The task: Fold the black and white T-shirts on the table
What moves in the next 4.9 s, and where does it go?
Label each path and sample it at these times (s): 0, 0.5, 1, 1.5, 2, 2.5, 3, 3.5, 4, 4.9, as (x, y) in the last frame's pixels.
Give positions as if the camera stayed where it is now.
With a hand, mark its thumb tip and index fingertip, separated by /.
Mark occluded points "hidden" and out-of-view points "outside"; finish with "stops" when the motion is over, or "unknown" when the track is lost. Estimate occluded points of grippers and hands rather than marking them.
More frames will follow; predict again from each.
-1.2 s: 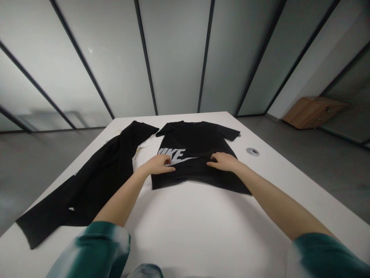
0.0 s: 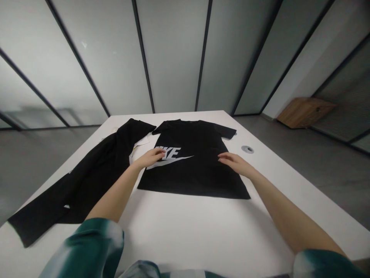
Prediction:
black T-shirt with white Nike logo: (192, 157) (189, 155) (190, 170) (191, 175) (194, 181) (194, 182) (193, 178) (191, 179) stops
left hand: (166, 155)/(167, 154) (170, 159)/(167, 152) (173, 153)/(167, 146) (172, 157)/(167, 149) (173, 157)/(168, 149) unknown
right hand: (220, 160)/(215, 157) (205, 160)/(207, 151) (209, 154)/(209, 149) (205, 159)/(208, 152) (223, 142)/(227, 143) (230, 139)/(234, 136) (224, 126)/(222, 120) (202, 143)/(205, 137) (211, 148)/(211, 145) (201, 152)/(203, 147)

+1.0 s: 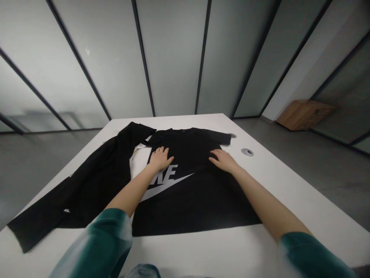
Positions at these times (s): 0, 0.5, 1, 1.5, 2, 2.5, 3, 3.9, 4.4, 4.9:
black T-shirt with white Nike logo: (191, 174) (191, 178) (194, 185) (195, 185) (193, 182) (192, 182) (192, 183) (189, 182) stops
right hand: (209, 158)/(209, 152) (206, 162)/(208, 155) (223, 145)/(227, 146) (230, 142)/(234, 138) (224, 129)/(222, 123) (202, 146)/(205, 140) (211, 151)/(211, 148) (201, 155)/(203, 150) stops

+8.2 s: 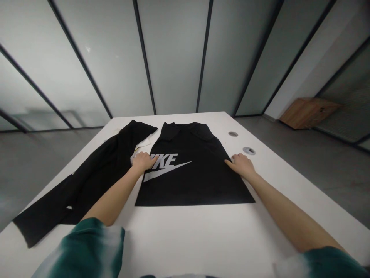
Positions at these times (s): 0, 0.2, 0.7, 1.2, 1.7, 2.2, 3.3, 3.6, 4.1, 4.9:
black T-shirt with white Nike logo: (190, 162) (189, 162) (190, 164) (186, 147) (180, 155) (186, 155) (193, 160) (191, 161) (193, 161) (193, 158)
left hand: (158, 156)/(147, 157) (159, 167)/(147, 166) (151, 180)/(148, 186) (128, 120)/(145, 125) (156, 155)/(151, 149) (170, 163)/(168, 157) (177, 162)/(175, 156) (171, 152)/(164, 150) (177, 151)/(172, 146) (172, 142)/(158, 132)
right hand: (225, 160)/(232, 160) (225, 169)/(231, 170) (236, 178)/(236, 185) (247, 117)/(228, 118) (204, 157)/(205, 149) (214, 149)/(215, 143) (215, 153)/(220, 152) (212, 151)/(214, 152) (213, 149)/(213, 148) (217, 143)/(218, 143)

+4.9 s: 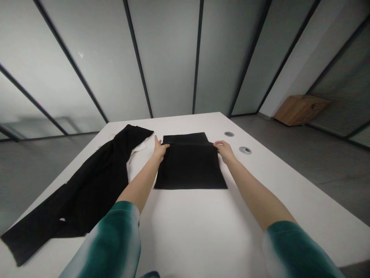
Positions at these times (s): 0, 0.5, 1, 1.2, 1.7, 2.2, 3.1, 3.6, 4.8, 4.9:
black T-shirt with white Nike logo: (190, 161) (190, 145) (188, 133) (188, 147) (187, 153) (183, 152) (183, 153) (183, 153) (183, 151) (184, 150)
left hand: (168, 145)/(153, 136) (155, 111)/(160, 112) (159, 125)/(164, 128) (159, 150)/(157, 148) (167, 158)/(167, 151) (176, 164)/(174, 156) (180, 172)/(178, 167) (180, 176)/(180, 163) (170, 166)/(173, 163) (169, 165)/(172, 162)
right hand: (213, 144)/(214, 144) (226, 120)/(226, 122) (225, 137)/(224, 138) (222, 155)/(221, 155) (206, 157)/(203, 155) (204, 160)/(203, 155) (202, 165)/(199, 162) (198, 174)/(194, 162) (202, 166)/(196, 162) (204, 164)/(199, 161)

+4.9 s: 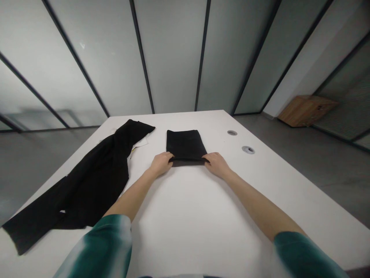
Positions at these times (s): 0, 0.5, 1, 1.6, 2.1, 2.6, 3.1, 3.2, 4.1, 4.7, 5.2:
black T-shirt with white Nike logo: (186, 148) (185, 156) (185, 156) (179, 151) (178, 151) (223, 140) (241, 139) (242, 139) stops
left hand: (170, 162)/(174, 159) (168, 146)/(167, 148) (179, 152)/(177, 145) (174, 154)/(171, 153) (179, 160)/(180, 156) (171, 156)/(174, 154) (173, 158)/(175, 155) (173, 158)/(175, 156) (170, 158)/(167, 152) stops
right hand: (206, 162)/(201, 159) (201, 142)/(198, 141) (190, 146)/(190, 140) (198, 155)/(195, 149) (187, 165)/(184, 156) (220, 148)/(225, 145) (234, 145)/(241, 141) (230, 144)/(234, 139) (206, 154)/(205, 150) stops

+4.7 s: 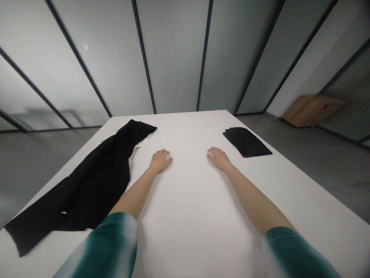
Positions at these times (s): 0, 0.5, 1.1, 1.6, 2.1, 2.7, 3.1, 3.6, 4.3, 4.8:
black shirt with pink print: (104, 172) (104, 172) (116, 166) (126, 163) (178, 161) (179, 163) (177, 161) (181, 160) (179, 159) (192, 155)
left hand: (171, 158)/(169, 153) (171, 158)/(168, 153) (127, 146)/(117, 140) (142, 129)/(141, 127) (167, 136)/(169, 137) (180, 155)/(182, 155) (159, 144)/(164, 144) (166, 151)/(170, 142) (163, 144)/(165, 149) (155, 140)/(156, 136)
right hand: (208, 155)/(207, 151) (208, 155)/(207, 151) (208, 155)/(207, 151) (208, 155)/(207, 151) (206, 155)/(206, 147) (207, 153)/(205, 150) (204, 156)/(206, 144) (216, 144)/(216, 150) (212, 149)/(209, 146) (242, 127)/(242, 121)

